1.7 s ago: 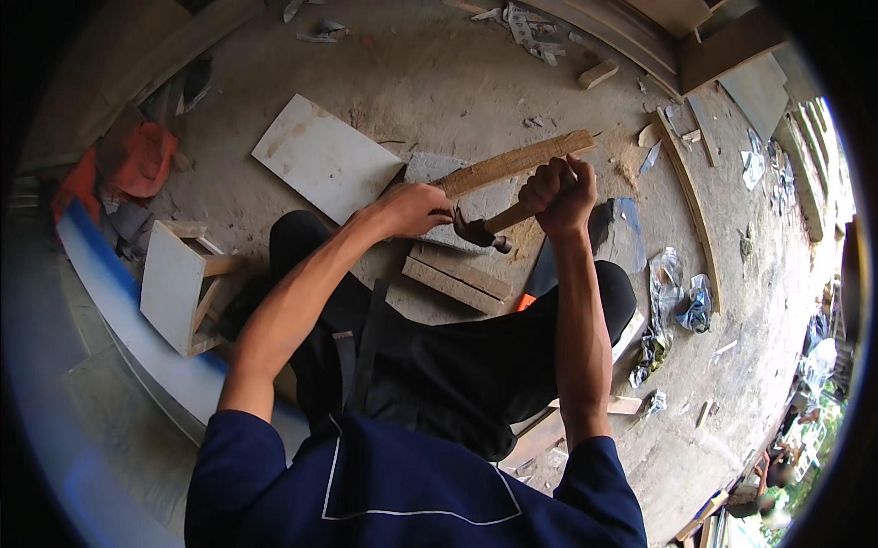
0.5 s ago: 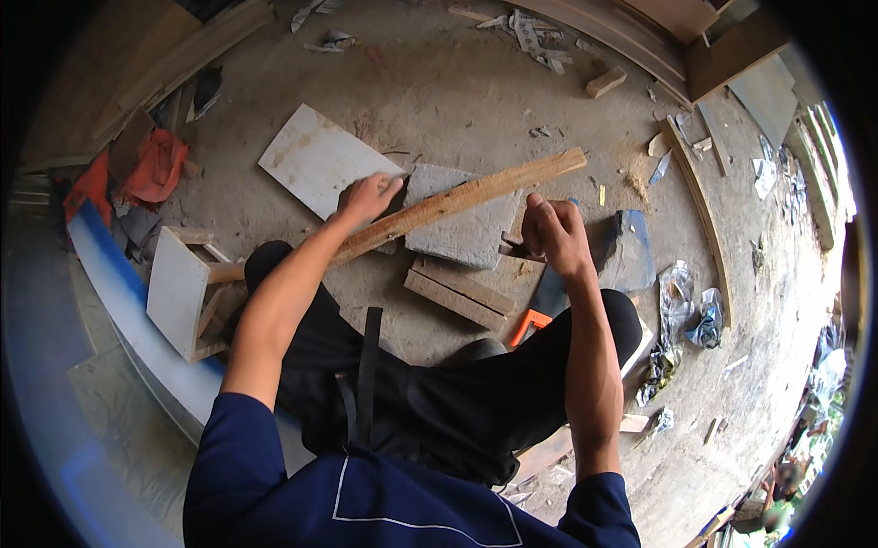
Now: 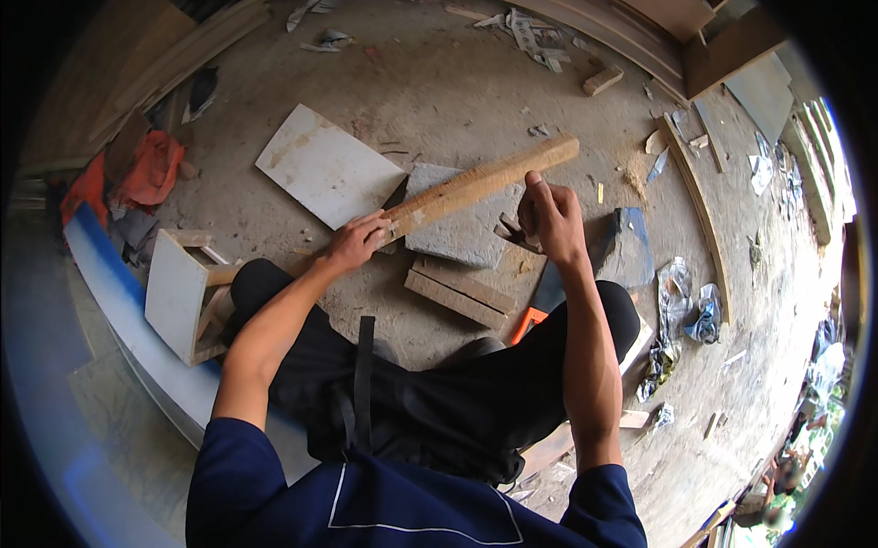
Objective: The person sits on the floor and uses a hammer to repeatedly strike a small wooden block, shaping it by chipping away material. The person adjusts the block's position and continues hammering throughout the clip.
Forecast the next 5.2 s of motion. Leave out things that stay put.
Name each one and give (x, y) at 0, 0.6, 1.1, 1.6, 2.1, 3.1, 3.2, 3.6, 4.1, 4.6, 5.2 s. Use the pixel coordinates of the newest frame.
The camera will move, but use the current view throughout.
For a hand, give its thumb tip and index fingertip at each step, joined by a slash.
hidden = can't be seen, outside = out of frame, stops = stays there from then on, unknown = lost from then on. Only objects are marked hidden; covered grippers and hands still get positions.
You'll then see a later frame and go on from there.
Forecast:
long wooden plank: (450, 196) (447, 183) (425, 201) (420, 197) (356, 99) (516, 71) (494, 98) (468, 198) (519, 204) (511, 207) (478, 204)
claw hammer with wooden handle: (521, 234) (512, 229) (502, 226) (506, 231) (512, 248) (541, 234) (538, 241) (531, 265) (539, 284) (539, 277) (539, 294)
left hand: (381, 233)/(387, 220) (392, 211)/(396, 206) (380, 240)/(368, 248) (358, 208)/(361, 209) (265, 22)/(242, 40) (644, 14)/outside (633, 50)/outside (534, 196)/(555, 156) (564, 242)/(596, 222) (512, 202)/(503, 189) (510, 229)/(502, 204)
right hand: (531, 174)/(532, 221) (535, 169)/(526, 198) (520, 167)/(513, 189) (511, 215)/(521, 234) (509, 248)/(532, 266) (559, 263)/(563, 274) (557, 266)/(561, 275) (550, 293)/(547, 290) (551, 313)/(547, 310) (538, 295)/(541, 316) (527, 301)/(526, 314)

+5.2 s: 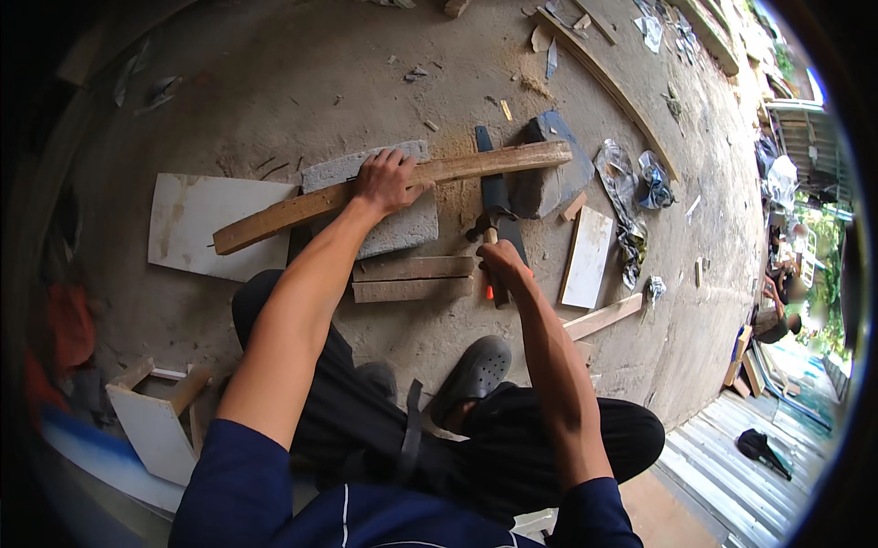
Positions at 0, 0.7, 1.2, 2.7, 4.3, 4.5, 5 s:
long wooden plank: (391, 179) (410, 183) (403, 182) (407, 182) (400, 188) (399, 190) (396, 195)
claw hammer with wooden handle: (491, 233) (488, 240) (474, 221) (471, 218) (493, 213) (491, 213) (500, 218)
left hand: (432, 184)/(412, 162) (428, 196)/(408, 168) (424, 175)/(407, 171) (423, 174)/(408, 170) (434, 200)/(417, 174) stops
right hand: (483, 246)/(488, 258) (471, 244)/(475, 253) (468, 226)/(469, 228) (464, 226)/(465, 227) (479, 222)/(485, 230) stops

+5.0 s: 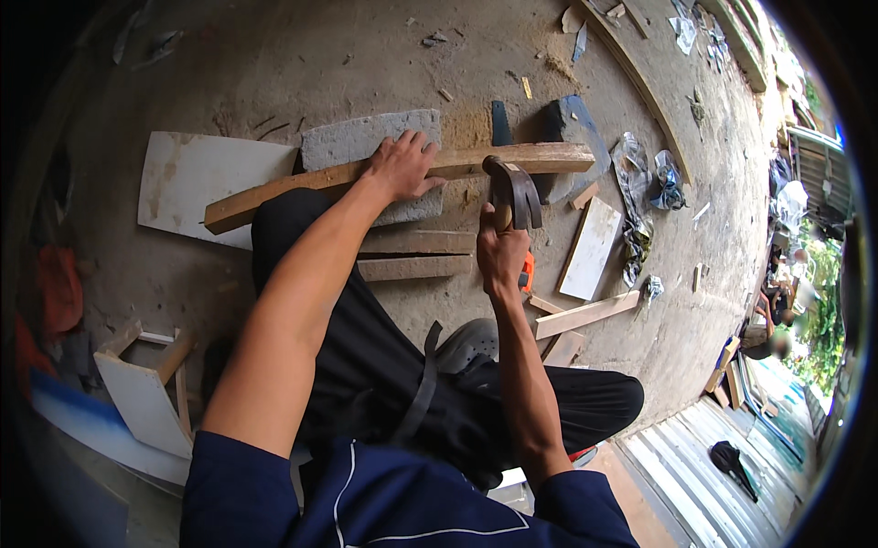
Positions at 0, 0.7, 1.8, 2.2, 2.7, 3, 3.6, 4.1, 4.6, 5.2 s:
claw hammer with wooden handle: (508, 205) (494, 222) (511, 209) (498, 217) (511, 207) (510, 202) (478, 212) (483, 211) (470, 220) (494, 219)
right hand: (488, 205)/(492, 220) (476, 235)/(483, 235) (487, 212)/(490, 229) (476, 225)/(489, 220) (491, 208)/(500, 205) (489, 209)/(498, 207) (470, 227)/(478, 222) (472, 230)/(483, 227) (457, 235)/(471, 226) (474, 228)/(489, 224)

